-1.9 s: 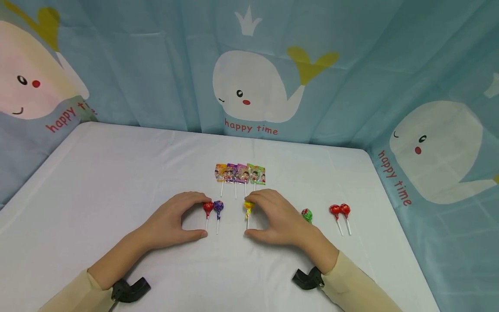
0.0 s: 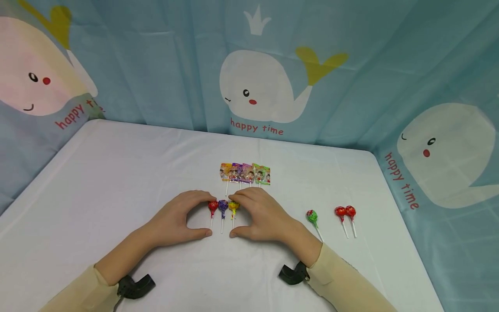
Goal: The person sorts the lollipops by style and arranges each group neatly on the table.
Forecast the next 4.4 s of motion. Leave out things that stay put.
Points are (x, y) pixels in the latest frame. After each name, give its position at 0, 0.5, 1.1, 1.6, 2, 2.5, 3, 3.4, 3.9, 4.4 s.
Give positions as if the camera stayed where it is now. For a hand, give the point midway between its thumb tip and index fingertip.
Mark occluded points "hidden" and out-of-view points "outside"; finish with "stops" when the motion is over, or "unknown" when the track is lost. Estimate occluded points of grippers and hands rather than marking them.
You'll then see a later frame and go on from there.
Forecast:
right hand: (224, 217) (224, 217) (229, 218) (236, 217) (244, 218) (260, 224) (276, 224) (287, 223) (298, 224) (305, 226)

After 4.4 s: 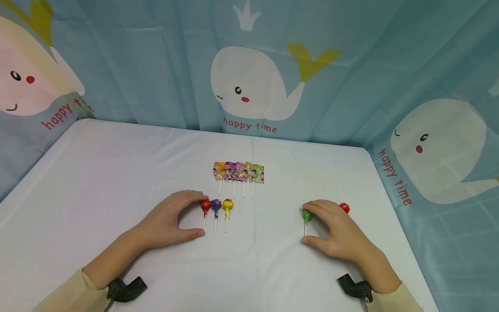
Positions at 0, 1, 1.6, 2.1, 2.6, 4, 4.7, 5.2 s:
green round lollipop: (306, 219) (305, 219) (305, 218) (304, 215) (301, 211) (278, 202) (265, 203) (252, 205)
right hand: (298, 224) (299, 224) (299, 224) (297, 221) (295, 216) (272, 208) (257, 208) (246, 210)

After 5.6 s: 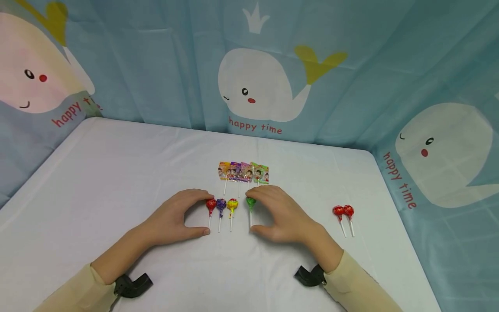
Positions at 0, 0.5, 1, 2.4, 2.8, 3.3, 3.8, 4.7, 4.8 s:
right hand: (244, 212) (238, 215) (235, 215) (235, 216) (236, 216) (238, 214) (242, 215) (260, 212) (262, 212)

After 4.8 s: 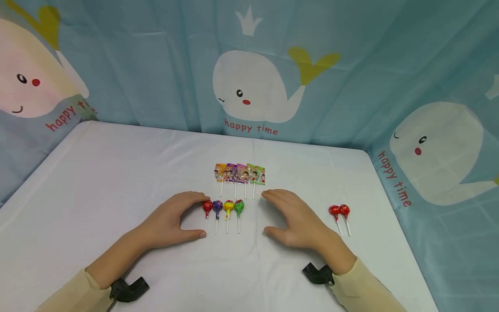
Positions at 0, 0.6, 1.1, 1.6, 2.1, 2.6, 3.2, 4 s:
right hand: (259, 213) (278, 210) (290, 207) (306, 207) (321, 207) (326, 209) stops

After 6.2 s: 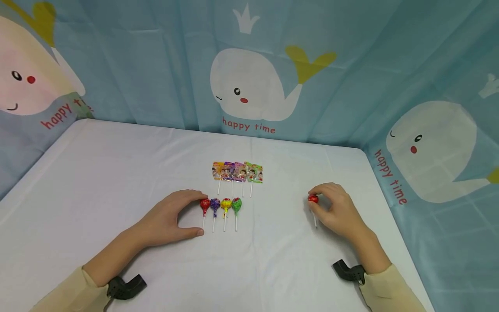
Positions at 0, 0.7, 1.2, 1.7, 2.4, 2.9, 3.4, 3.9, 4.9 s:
red round lollipop: (313, 205) (298, 202) (289, 201) (275, 202) (258, 205) (251, 207) (248, 209) stops
right hand: (306, 201) (290, 198) (280, 196) (267, 197) (250, 202) (243, 204) (240, 205) (239, 204) (269, 201)

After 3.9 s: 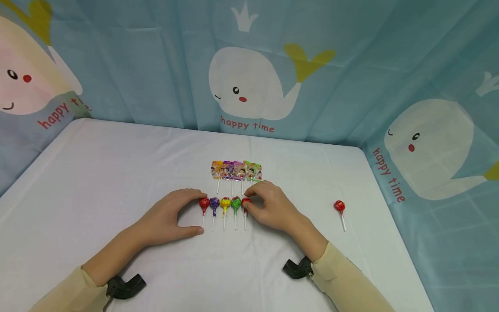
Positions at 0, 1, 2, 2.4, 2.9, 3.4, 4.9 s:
red round lollipop: (341, 212) (341, 212) (341, 212) (341, 212) (339, 208) (340, 208) (332, 203)
right hand: (239, 203) (269, 200) (308, 198) (324, 200) (332, 202) (335, 205) (328, 198)

